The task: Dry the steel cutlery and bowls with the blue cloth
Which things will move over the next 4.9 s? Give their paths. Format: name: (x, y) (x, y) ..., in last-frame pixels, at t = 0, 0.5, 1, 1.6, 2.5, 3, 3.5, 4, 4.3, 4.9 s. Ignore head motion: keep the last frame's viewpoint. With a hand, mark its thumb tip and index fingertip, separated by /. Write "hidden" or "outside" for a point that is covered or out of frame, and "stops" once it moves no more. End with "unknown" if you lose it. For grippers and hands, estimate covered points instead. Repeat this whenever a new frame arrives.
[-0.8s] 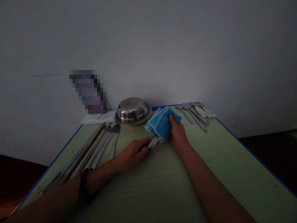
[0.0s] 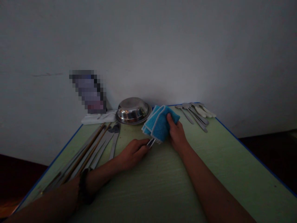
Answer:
left hand: (149, 146)/(147, 155) (151, 147)/(147, 155) (150, 148)/(146, 157) (155, 149)/(149, 156) (154, 148)/(150, 155) (154, 148)/(150, 155) (151, 145)/(147, 155) (149, 147)/(146, 157) (151, 147)/(146, 156) (152, 149)/(147, 156)
right hand: (168, 115)/(164, 116) (168, 115)/(163, 118) (167, 115)/(162, 120) (166, 115)/(162, 120) (163, 118)/(163, 116) (166, 116)/(163, 116) stops

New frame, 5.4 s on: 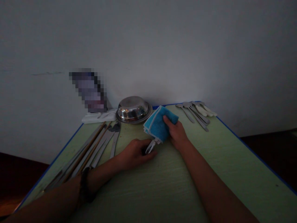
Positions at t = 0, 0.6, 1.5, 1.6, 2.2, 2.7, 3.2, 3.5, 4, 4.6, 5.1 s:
blue cloth: (160, 123) (163, 121) (161, 123) (162, 122) (160, 121) (165, 119) (163, 122) (162, 122) (166, 119) (165, 120) (166, 117)
steel serving spoon: (152, 144) (150, 135) (151, 139) (153, 137) (147, 132) (149, 131) (148, 133) (147, 134) (155, 136) (154, 133) (151, 132)
left hand: (156, 152)/(150, 155) (152, 140)/(154, 146) (153, 142)/(149, 153) (153, 142)/(149, 154) (148, 133)/(149, 144) (147, 135)/(148, 132) (144, 138)/(150, 139) (147, 137)/(150, 138) (152, 151)/(158, 152) (149, 138)/(151, 134) (147, 132)/(151, 144)
right hand: (165, 116)/(163, 116) (169, 114)/(166, 122) (164, 119)/(164, 115) (167, 116)/(164, 116) (165, 116)/(162, 116) (170, 115)/(168, 114) (168, 116)/(166, 115) (167, 115)/(165, 116) (172, 113)/(169, 114) (169, 115)/(169, 113) (172, 112)/(170, 110)

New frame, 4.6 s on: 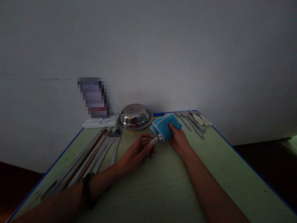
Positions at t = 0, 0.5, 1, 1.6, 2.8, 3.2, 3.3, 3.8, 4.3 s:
blue cloth: (166, 127) (167, 125) (167, 125) (167, 126) (167, 128) (165, 129) (163, 130) (167, 127) (154, 133)
left hand: (152, 144)/(153, 140) (150, 139)/(152, 151) (153, 144)/(148, 152) (155, 146)/(150, 154) (158, 154)/(151, 159) (156, 148)/(151, 156) (154, 145)/(152, 157) (155, 147)/(150, 160) (154, 146)/(150, 157)
right hand: (169, 123)/(169, 121) (173, 120)/(170, 119) (174, 120)/(168, 119) (176, 120)/(170, 118) (175, 120)/(168, 120) (171, 120)/(167, 120) (167, 122)/(166, 122) (174, 122)/(171, 121) (158, 127)/(157, 128)

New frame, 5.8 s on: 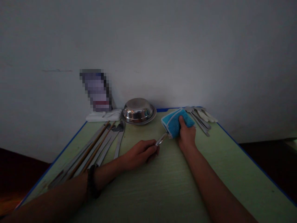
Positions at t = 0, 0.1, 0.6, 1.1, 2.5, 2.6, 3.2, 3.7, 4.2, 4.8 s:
blue cloth: (176, 122) (176, 122) (175, 122) (175, 123) (164, 141) (165, 143) (177, 143) (169, 150) (165, 136) (167, 126)
steel serving spoon: (163, 138) (163, 138) (163, 138) (163, 139) (150, 132) (152, 133) (157, 131) (154, 135) (155, 141) (158, 140)
left hand: (158, 147)/(156, 156) (158, 147)/(155, 157) (157, 148)/(155, 157) (158, 148)/(154, 158) (153, 135)/(148, 136) (152, 134)/(150, 137) (141, 124)/(146, 133) (149, 133)/(149, 144) (148, 133)/(148, 147) (159, 145)/(154, 154)
right hand: (181, 116)/(180, 117) (181, 116)/(180, 117) (180, 116)/(179, 117) (180, 117)/(179, 117) (160, 135)/(159, 135) (159, 137)/(159, 138) (169, 136)/(171, 137) (161, 142)/(169, 147) (164, 125)/(165, 129) (173, 119)/(172, 118)

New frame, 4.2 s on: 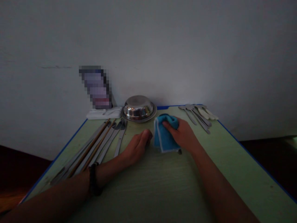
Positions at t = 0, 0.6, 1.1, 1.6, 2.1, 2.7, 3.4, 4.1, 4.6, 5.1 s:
blue cloth: (166, 133) (168, 124) (172, 123) (165, 131) (161, 131) (161, 131) (161, 131) (161, 131) (157, 132) (156, 135)
steel serving spoon: (155, 138) (159, 138) (161, 135) (156, 113) (161, 114) (190, 107) (195, 111) (195, 111) (198, 117) (198, 117)
left hand: (149, 130)/(148, 144) (160, 143)/(155, 151) (157, 139)/(151, 152) (149, 129)/(149, 141) (154, 131)/(153, 145) (156, 142)/(160, 140) (156, 144)/(162, 142) (157, 144)/(162, 143) (156, 144)/(159, 141) (114, 128)/(109, 128)
right hand: (164, 122)/(166, 126) (174, 116)/(172, 115) (179, 115)/(176, 116) (168, 123)/(171, 116) (158, 122)/(151, 120) (191, 110)/(190, 112) (193, 114)/(190, 116) (192, 114)/(190, 116) (160, 123)/(162, 120) (161, 123)/(162, 123)

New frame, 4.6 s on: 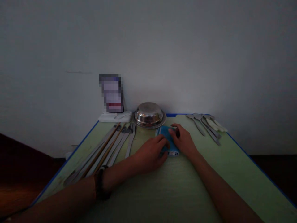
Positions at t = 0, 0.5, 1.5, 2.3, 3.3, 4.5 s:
blue cloth: (168, 140) (165, 142) (165, 142) (184, 130) (181, 130) (180, 129)
long wooden chopstick: (102, 150) (102, 150) (91, 163) (145, 181) (149, 179) (151, 177)
left hand: (167, 152)/(170, 149) (126, 132)/(120, 131) (117, 137)/(109, 140) (169, 141)/(165, 151) (163, 143)/(166, 146) (164, 142)/(167, 145)
right hand: (170, 131)/(171, 127) (170, 131)/(170, 130) (171, 131)/(171, 130) (189, 124)/(191, 129) (188, 125)/(192, 125) (189, 124)/(191, 127)

